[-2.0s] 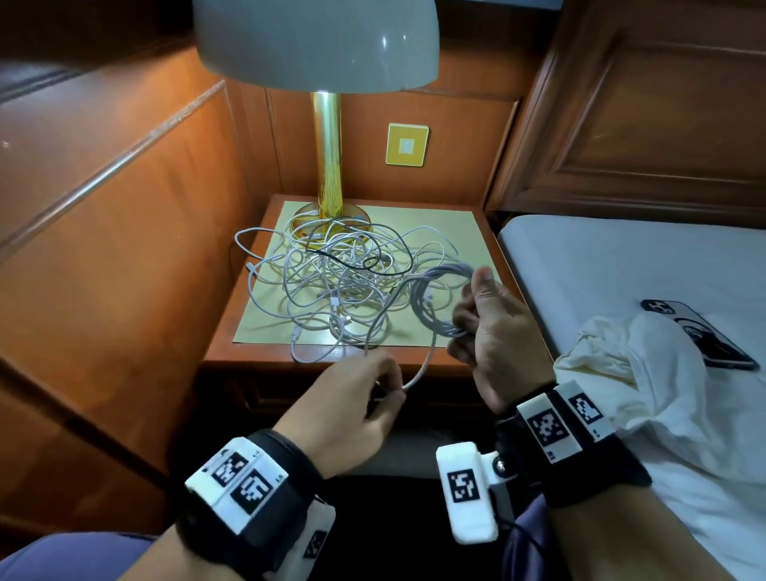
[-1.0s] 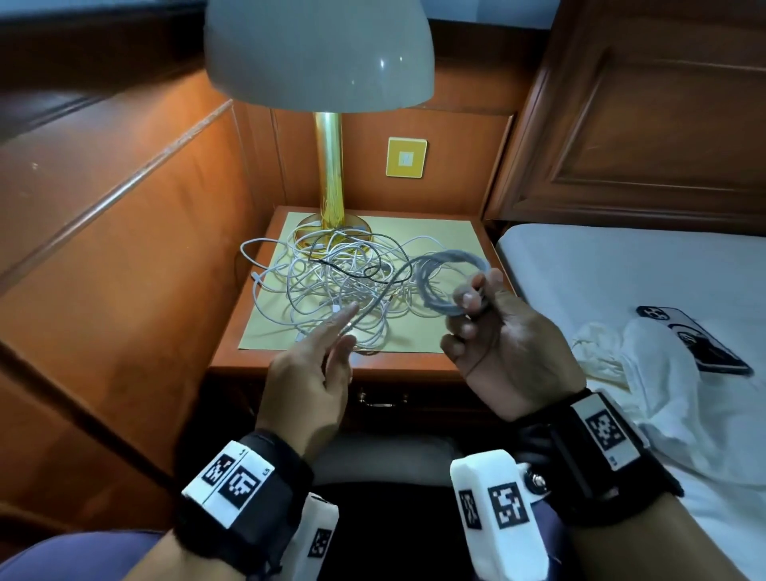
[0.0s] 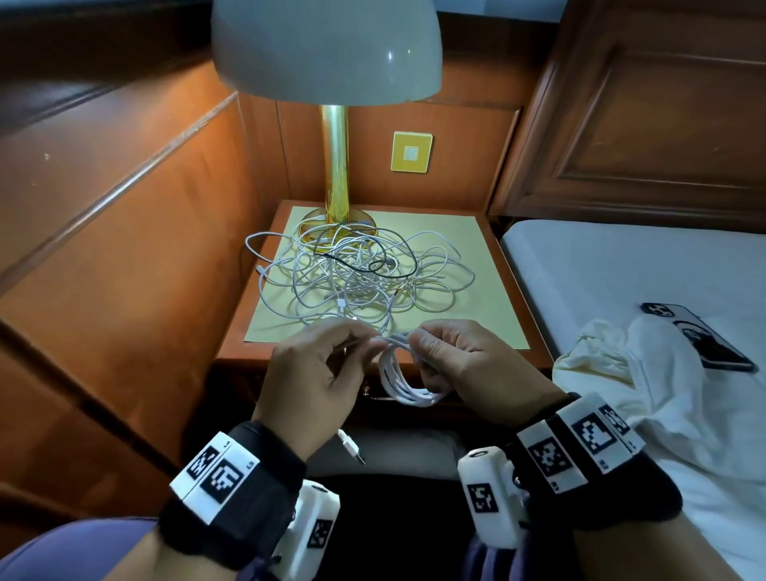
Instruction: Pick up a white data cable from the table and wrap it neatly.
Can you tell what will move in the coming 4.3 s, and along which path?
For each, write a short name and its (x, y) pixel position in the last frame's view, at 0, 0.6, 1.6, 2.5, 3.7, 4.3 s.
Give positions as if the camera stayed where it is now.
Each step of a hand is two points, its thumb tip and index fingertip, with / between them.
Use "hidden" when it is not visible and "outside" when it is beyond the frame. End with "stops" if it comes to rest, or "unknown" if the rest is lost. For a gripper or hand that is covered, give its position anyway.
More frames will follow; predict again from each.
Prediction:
coiled white data cable: (407, 369) (416, 349) (401, 348) (416, 308) (377, 321) (369, 326)
left hand: (380, 341)/(377, 337) (374, 346)/(373, 345) (376, 341)/(391, 330) (398, 371)/(393, 363) (361, 331)/(370, 308) (380, 349)/(377, 320)
right hand: (408, 330)/(423, 367) (441, 303)/(459, 340) (402, 305)/(408, 343) (443, 272)/(429, 306) (398, 297)/(398, 335) (393, 304)/(389, 323)

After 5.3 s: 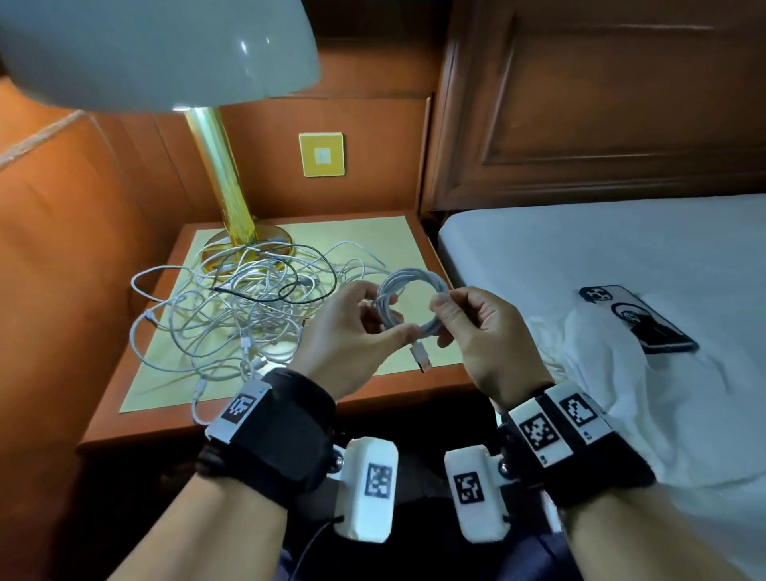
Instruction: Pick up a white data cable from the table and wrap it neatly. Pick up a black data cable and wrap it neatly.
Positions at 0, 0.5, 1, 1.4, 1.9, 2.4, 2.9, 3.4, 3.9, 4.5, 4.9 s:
coiled white data cable: (412, 304) (435, 312) (460, 299) (424, 336) stops
black data cable: (285, 278) (285, 278) (285, 278) (285, 278) (285, 278) (285, 278) (288, 277) (278, 302) (300, 326) (306, 335) (316, 314)
left hand: (425, 324)/(398, 304) (440, 319)/(410, 289) (418, 329)/(398, 308) (372, 331)/(361, 320) (277, 333)/(268, 344) (270, 334)/(260, 322) (251, 292)/(244, 267) (248, 311)/(240, 281) (280, 350)/(286, 340) (277, 340)/(275, 337) (272, 298)/(287, 298)
right hand: (437, 293)/(433, 311) (451, 305)/(450, 325) (459, 302)/(467, 302) (421, 360)/(420, 346) (372, 349)/(372, 336) (300, 323)/(319, 321) (289, 307)/(303, 287) (300, 273)/(290, 274) (274, 287)/(288, 306) (293, 323)/(288, 310) (316, 306)/(301, 308)

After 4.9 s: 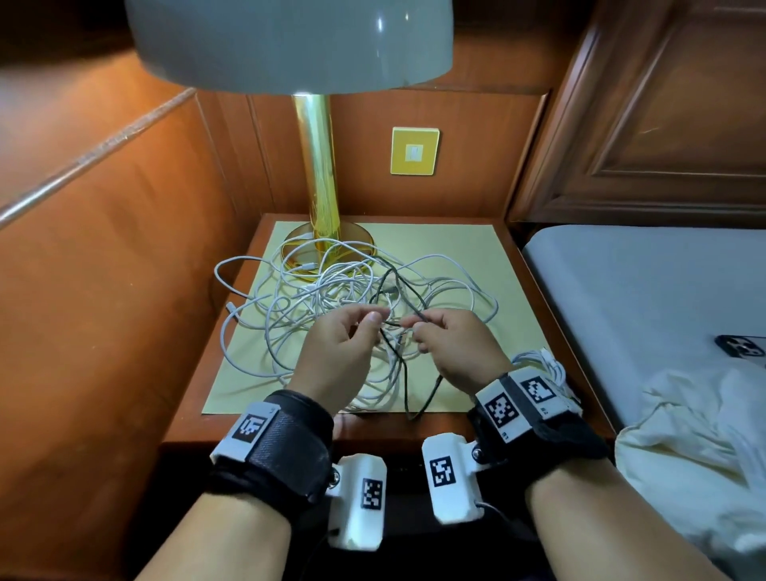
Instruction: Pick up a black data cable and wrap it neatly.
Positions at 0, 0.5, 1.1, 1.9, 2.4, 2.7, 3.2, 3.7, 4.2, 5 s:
black data cable: (403, 329) (431, 296) (475, 313) (589, 427) (527, 427) (483, 397) (503, 381) (564, 339) (541, 414) (517, 392)
left hand: (373, 313)/(389, 315) (409, 335)/(405, 352) (421, 351)/(417, 289) (618, 527)/(665, 507) (488, 408)/(481, 422) (496, 365)/(510, 376) (461, 345)/(426, 327) (509, 352)/(523, 380) (574, 392)/(563, 390) (542, 372)/(528, 388)
right hand: (416, 325)/(399, 327) (466, 271)/(444, 268) (530, 240)/(517, 266) outside/(718, 401) (614, 464)/(664, 519) (551, 466)/(534, 445) (644, 407)/(670, 437) (721, 358)/(692, 336) (595, 397)/(560, 421) (571, 415)/(560, 389)

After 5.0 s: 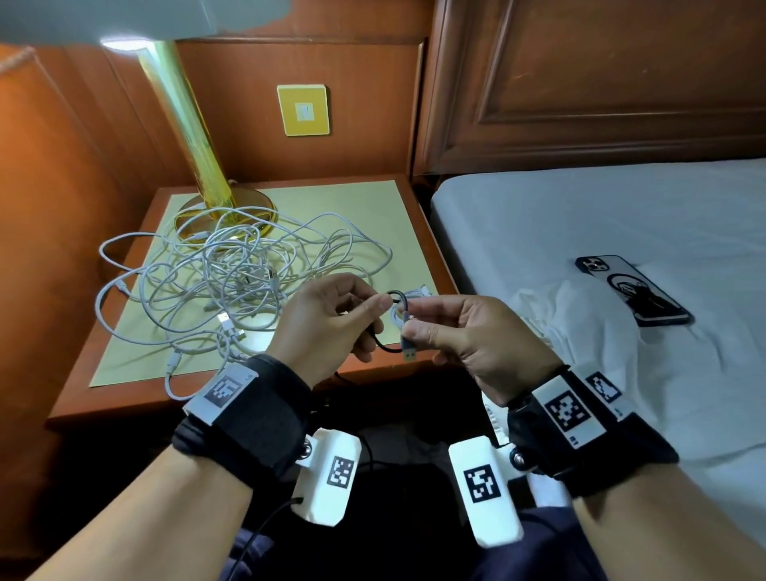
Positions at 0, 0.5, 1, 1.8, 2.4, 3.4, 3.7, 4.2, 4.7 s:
black data cable: (389, 323) (387, 319) (395, 317) (390, 314) (395, 327) (422, 315) (415, 311) (407, 318) (405, 319)
left hand: (385, 297)/(377, 313) (384, 293)/(382, 304) (390, 295)/(384, 301) (380, 291)/(382, 289) (397, 299)/(394, 298) (402, 324)/(404, 328) (380, 292)/(381, 299) (370, 286)/(383, 286) (355, 273)/(368, 297)
right hand: (403, 328)/(399, 309) (392, 320)/(393, 295) (401, 314)/(407, 301) (411, 294)/(411, 293) (412, 315)/(403, 327) (442, 282)/(433, 292) (425, 304)/(419, 322) (431, 297)/(427, 314) (426, 300)/(418, 315)

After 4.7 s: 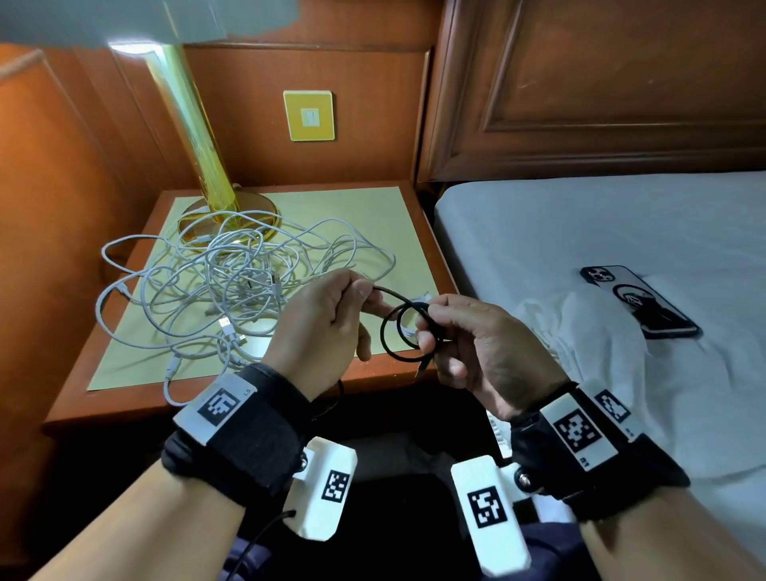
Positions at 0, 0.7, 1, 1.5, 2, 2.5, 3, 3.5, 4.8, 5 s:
black data cable: (409, 328) (402, 335) (399, 326) (398, 323) (407, 318) (402, 324) (407, 318) (408, 316) (422, 304) (430, 301)
left hand: (359, 280)/(372, 305) (393, 300)/(417, 298) (386, 298)/(410, 293) (381, 295)/(410, 282) (370, 297)/(379, 291) (374, 303)/(387, 299) (395, 309)/(388, 306) (400, 313)/(388, 269) (418, 286)/(385, 271) (377, 255)/(371, 262)
right hand: (431, 309)/(423, 324) (413, 308)/(411, 329) (413, 309)/(403, 323) (421, 301)/(406, 324) (429, 294)/(416, 317) (420, 296)/(406, 321) (424, 291)/(410, 313) (423, 289)/(407, 308) (441, 278)/(424, 299) (451, 279)/(438, 299)

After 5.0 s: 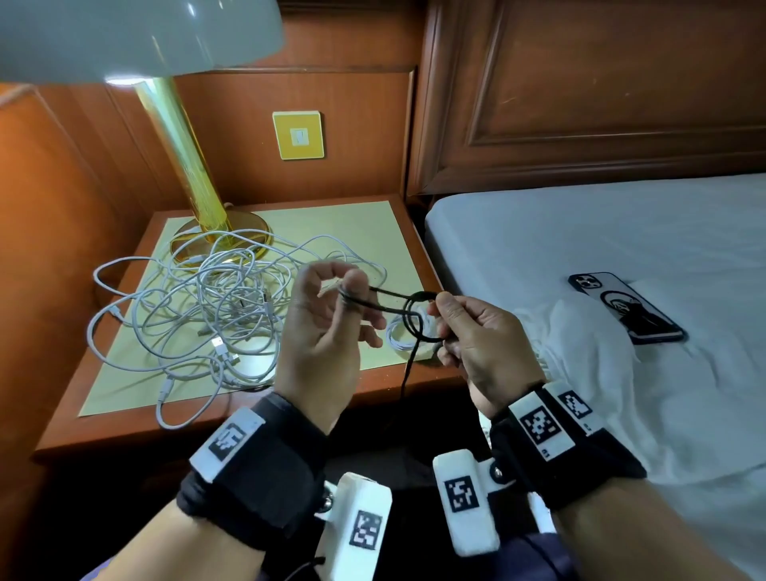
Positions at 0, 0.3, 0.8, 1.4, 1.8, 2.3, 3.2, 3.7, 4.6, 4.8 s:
black data cable: (418, 316) (454, 290) (492, 271) (448, 285) (422, 325) (394, 365) (400, 357) (384, 348) (400, 332) (403, 330)
left hand: (362, 274)/(358, 280) (317, 301)/(342, 314) (290, 327)/(284, 326) (297, 338)/(289, 364) (399, 399)/(407, 410) (368, 335)/(382, 347) (353, 333)/(358, 337) (366, 328)/(371, 331) (367, 341)/(362, 325) (344, 335)/(357, 328)
right hand: (439, 293)/(426, 313) (485, 266)/(472, 285) (526, 249)/(507, 268) (478, 274)/(465, 300) (430, 320)/(432, 335) (413, 336)/(412, 363) (424, 315)/(424, 356) (404, 323)/(397, 351) (417, 306)/(411, 328) (421, 304)/(414, 325)

